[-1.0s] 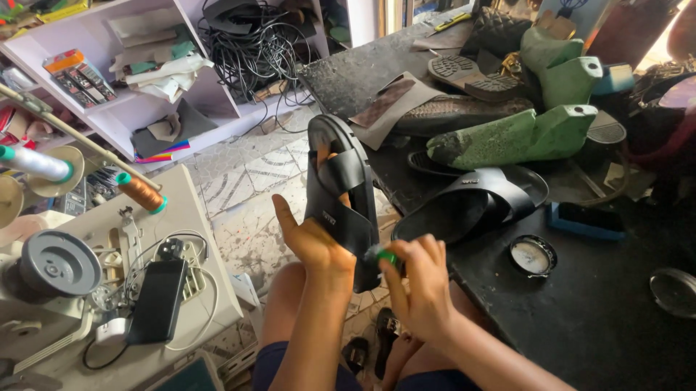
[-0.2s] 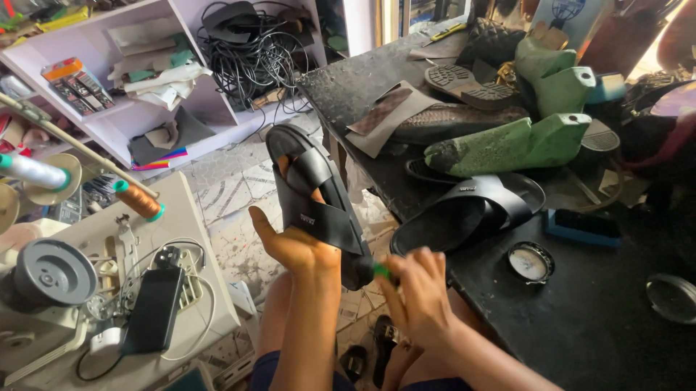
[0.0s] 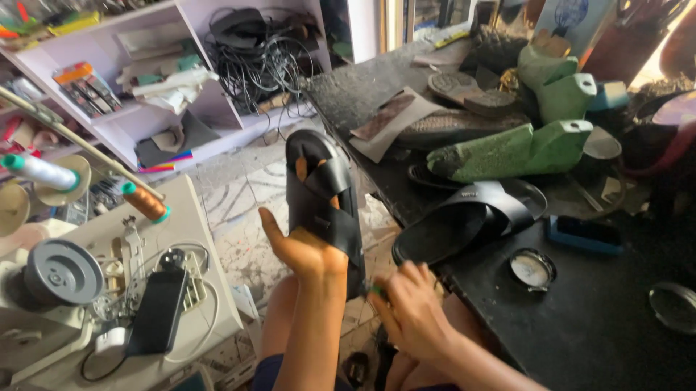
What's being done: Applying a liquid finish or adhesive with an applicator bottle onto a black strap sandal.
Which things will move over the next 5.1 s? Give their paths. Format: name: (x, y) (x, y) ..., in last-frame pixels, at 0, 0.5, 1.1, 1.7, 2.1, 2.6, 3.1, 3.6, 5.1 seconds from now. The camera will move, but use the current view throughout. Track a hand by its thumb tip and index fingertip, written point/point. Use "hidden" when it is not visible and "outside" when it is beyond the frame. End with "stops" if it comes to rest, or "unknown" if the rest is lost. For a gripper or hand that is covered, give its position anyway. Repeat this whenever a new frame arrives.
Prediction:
black cross-strap sandal: (324, 210) (364, 229) (358, 230) (357, 225) (364, 231) (382, 238) (371, 239) (380, 249) (363, 268)
dark applicator bottle with green neck: (380, 291) (410, 267) (401, 286) (402, 246) (400, 284) (424, 234) (420, 271) (445, 225) (435, 235)
left hand: (260, 211)/(301, 177) (290, 210)/(350, 173) (286, 214)/(335, 173) (284, 210)/(343, 170) (295, 215)/(357, 178) (316, 239)/(392, 194) (309, 248)/(390, 197) (311, 252)/(390, 197) (405, 310)/(402, 285)
right hand: (377, 284)/(381, 274) (406, 269)/(408, 249) (397, 290)/(399, 269) (397, 259)/(398, 246) (399, 274)/(406, 260) (413, 252)/(416, 238) (420, 264)/(422, 249) (431, 242)/(433, 232) (431, 242)/(439, 225)

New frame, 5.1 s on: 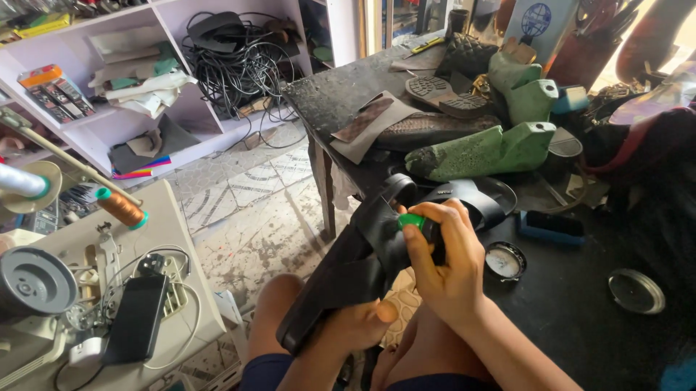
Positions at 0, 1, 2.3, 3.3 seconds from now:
black cross-strap sandal: (348, 263) (326, 284) (333, 267) (320, 256)
dark applicator bottle with green neck: (418, 225) (413, 217) (393, 268) (378, 294)
left hand: (390, 302)/(387, 278) (415, 357)/(393, 242) (401, 292)/(395, 268) (247, 258)/(325, 197)
right hand: (413, 232)/(421, 216) (395, 237)/(398, 223) (389, 269)/(395, 263) (366, 297)/(369, 287)

